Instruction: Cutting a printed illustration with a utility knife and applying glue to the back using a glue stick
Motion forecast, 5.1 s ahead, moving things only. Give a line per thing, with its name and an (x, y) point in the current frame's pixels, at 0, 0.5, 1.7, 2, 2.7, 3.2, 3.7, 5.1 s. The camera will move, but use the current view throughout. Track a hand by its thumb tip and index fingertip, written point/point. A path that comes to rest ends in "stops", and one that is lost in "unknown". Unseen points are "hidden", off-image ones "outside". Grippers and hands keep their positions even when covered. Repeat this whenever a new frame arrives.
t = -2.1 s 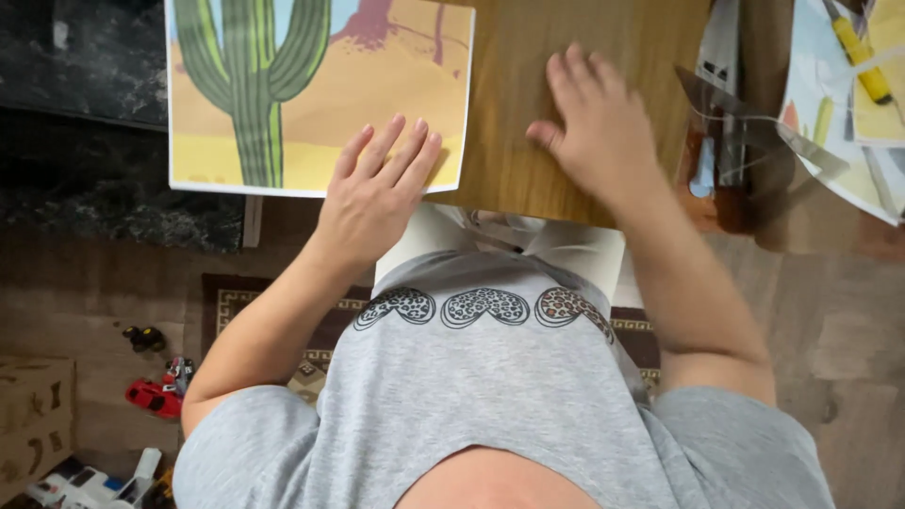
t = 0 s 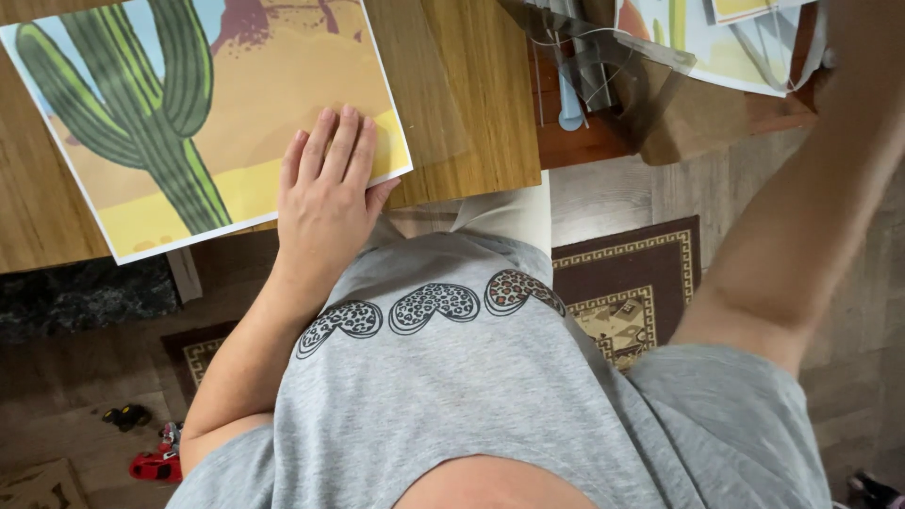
cactus desert print: (205, 102) (225, 113) (237, 125) (231, 124) (231, 124) (246, 120) (230, 122) (219, 133)
clear rectangular cutting plate: (410, 71) (410, 71) (410, 71) (410, 71) (410, 71) (410, 71) (410, 71) (402, 44)
yellow utility knife: hidden (775, 42) (803, 38) (796, 98) (712, 116) (362, 196) (435, 110) (427, 216)
smoky transparent set square: (601, 49) (640, 36) (692, 37) (698, 8) (650, 11) (363, 59) (354, 91) (346, 91)
left hand: (400, 175)/(369, 122) (393, 173)/(375, 127) (419, 149)/(386, 80) outside outside/(312, 17) (327, 126)/outside (315, 123)/outside (320, 102)/(325, 11)
right hand: outside (725, 45)/(735, 43) outside/(789, 2) (782, 62)/(802, 61) (702, 67)/(701, 97) (385, 120)/(384, 126) (456, 94)/(412, 66) (422, 172)/(398, 150)

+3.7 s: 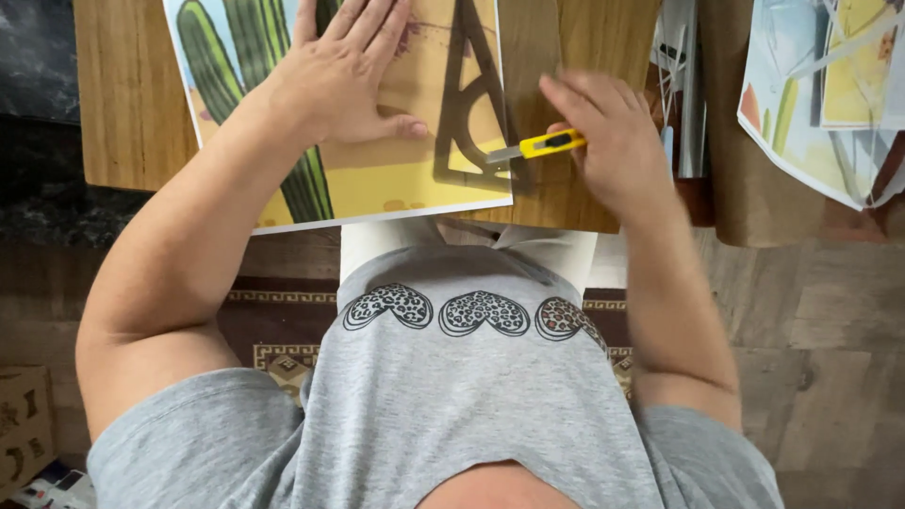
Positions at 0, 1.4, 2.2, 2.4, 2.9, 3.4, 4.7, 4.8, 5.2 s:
clear rectangular cutting plate: (523, 64) (539, 78) stops
yellow utility knife: (549, 144) (515, 244) (519, 243) (518, 244) (520, 245) (520, 248) stops
left hand: (436, 127)/outside (446, 109)/(481, 29) (472, 153)/(480, 30) stops
right hand: (570, 134)/(540, 98) (516, 197)/(502, 171) (517, 197)/(502, 174) (517, 198)/(502, 172) (518, 196)/(503, 174) (520, 197)/(503, 175) (518, 203)/(517, 183) stops

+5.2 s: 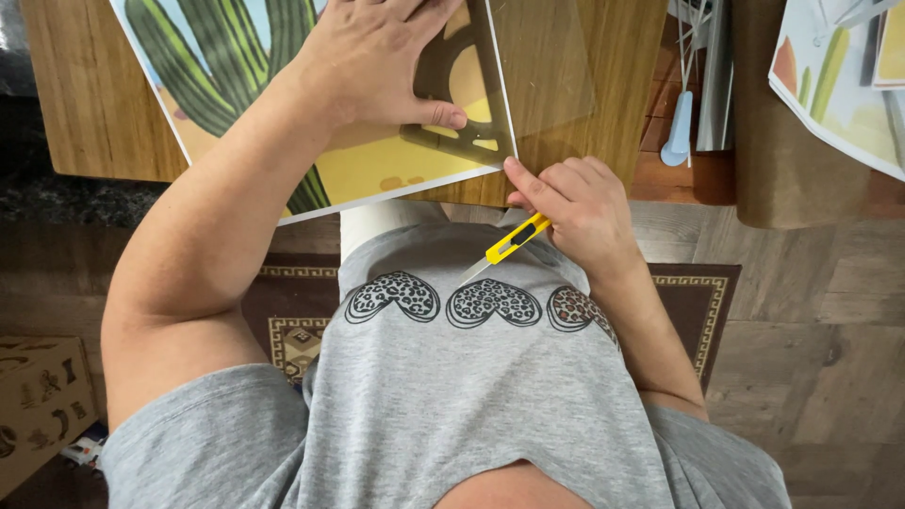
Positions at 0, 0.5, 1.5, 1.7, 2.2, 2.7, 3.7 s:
yellow utility knife: (516, 239) (516, 241) (566, 182) (580, 99) (529, 0) hidden hidden
smoky transparent set square: (462, 85) (461, 87) (468, 93) (469, 92) (472, 89) (476, 87) (481, 88)
left hand: (468, 130)/outside (467, 132)/outside (484, 167)/outside (482, 165)/(459, 1) (485, 162)/outside (494, 156)/(456, 35) (492, 152)/(467, 49)
right hand: (511, 186)/(507, 164) (512, 186)/(507, 166) (547, 188)/(567, 131) (595, 132)/(602, 100) (536, 14)/(539, 26) (519, 16)/(519, 29) (523, 63)/(501, 19)

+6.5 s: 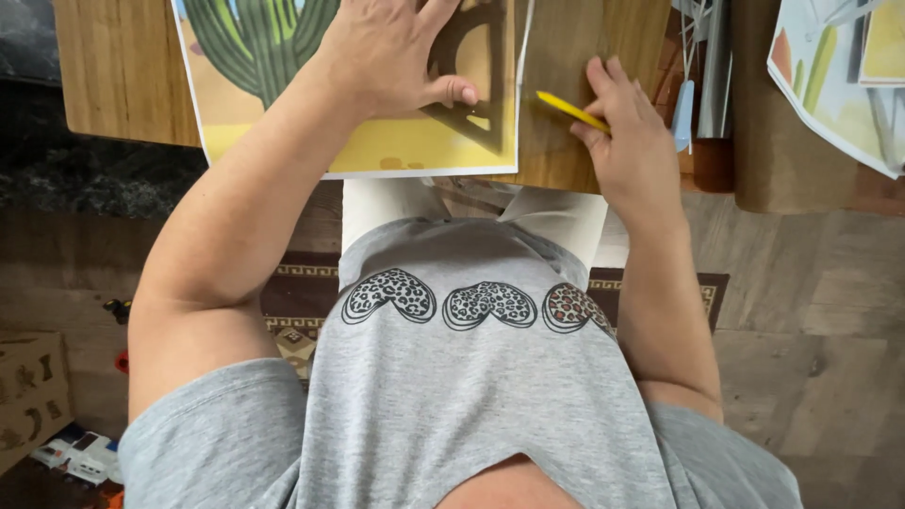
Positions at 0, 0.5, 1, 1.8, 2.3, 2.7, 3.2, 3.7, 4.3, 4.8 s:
yellow utility knife: (573, 112) (579, 134) (580, 118) (477, 163) (495, 219) (510, 212) (510, 214) (512, 213) (603, 165) (548, 129)
smoky transparent set square: hidden hidden (476, 44) (464, 37) (481, 90) (486, 93) (488, 98) (490, 98) (492, 99) (496, 104)
right hand: (581, 121)/(592, 65) (579, 143)/(589, 140) (580, 123)/(590, 126) (526, 157)/(487, 99) (499, 206)/(502, 164) (512, 195)/(516, 161) (561, 200)/(517, 167) (562, 190)/(518, 168) (571, 179)/(600, 143) (560, 174)/(562, 125)

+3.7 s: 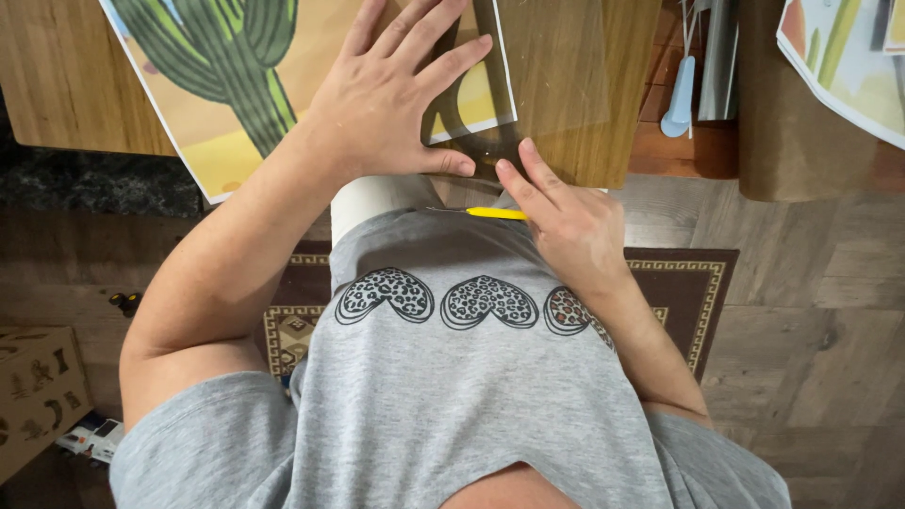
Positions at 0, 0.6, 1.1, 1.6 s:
yellow utility knife: (498, 213) (591, 162) (532, 122) (531, 113)
left hand: (485, 175)/(487, 41) (484, 172)/(488, 43) (473, 172)/(487, 44) (483, 169)/(514, 38)
right hand: (551, 186)/(502, 166) (556, 179)/(588, 137) (546, 171)/(547, 119) (547, 175)/(543, 118)

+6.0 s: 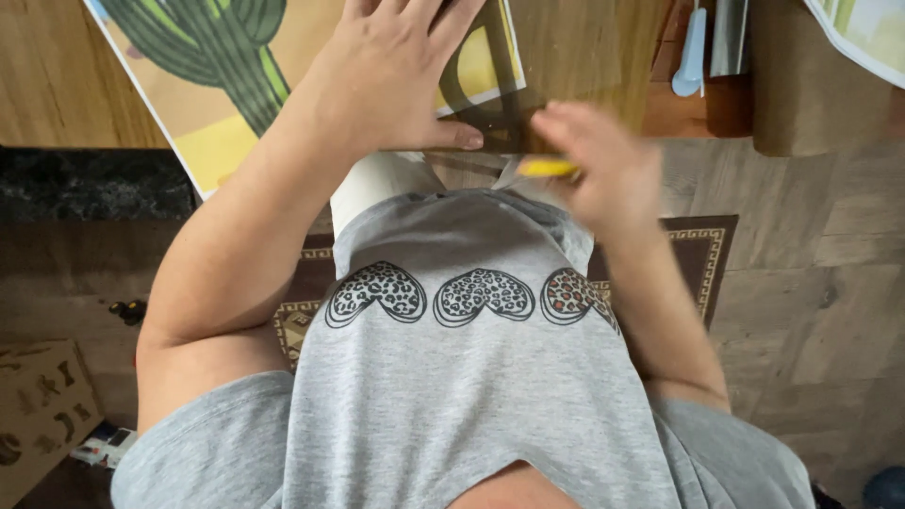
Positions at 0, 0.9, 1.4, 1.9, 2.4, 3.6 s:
yellow utility knife: (549, 168) (535, 189) (591, 107) (579, 115) (571, 129) (563, 145)
right hand: (527, 149)/(537, 116) (516, 167)/(533, 142) (593, 116)/(566, 148) (579, 137)/(559, 156) (574, 155)/(550, 169) (566, 170)/(539, 172)

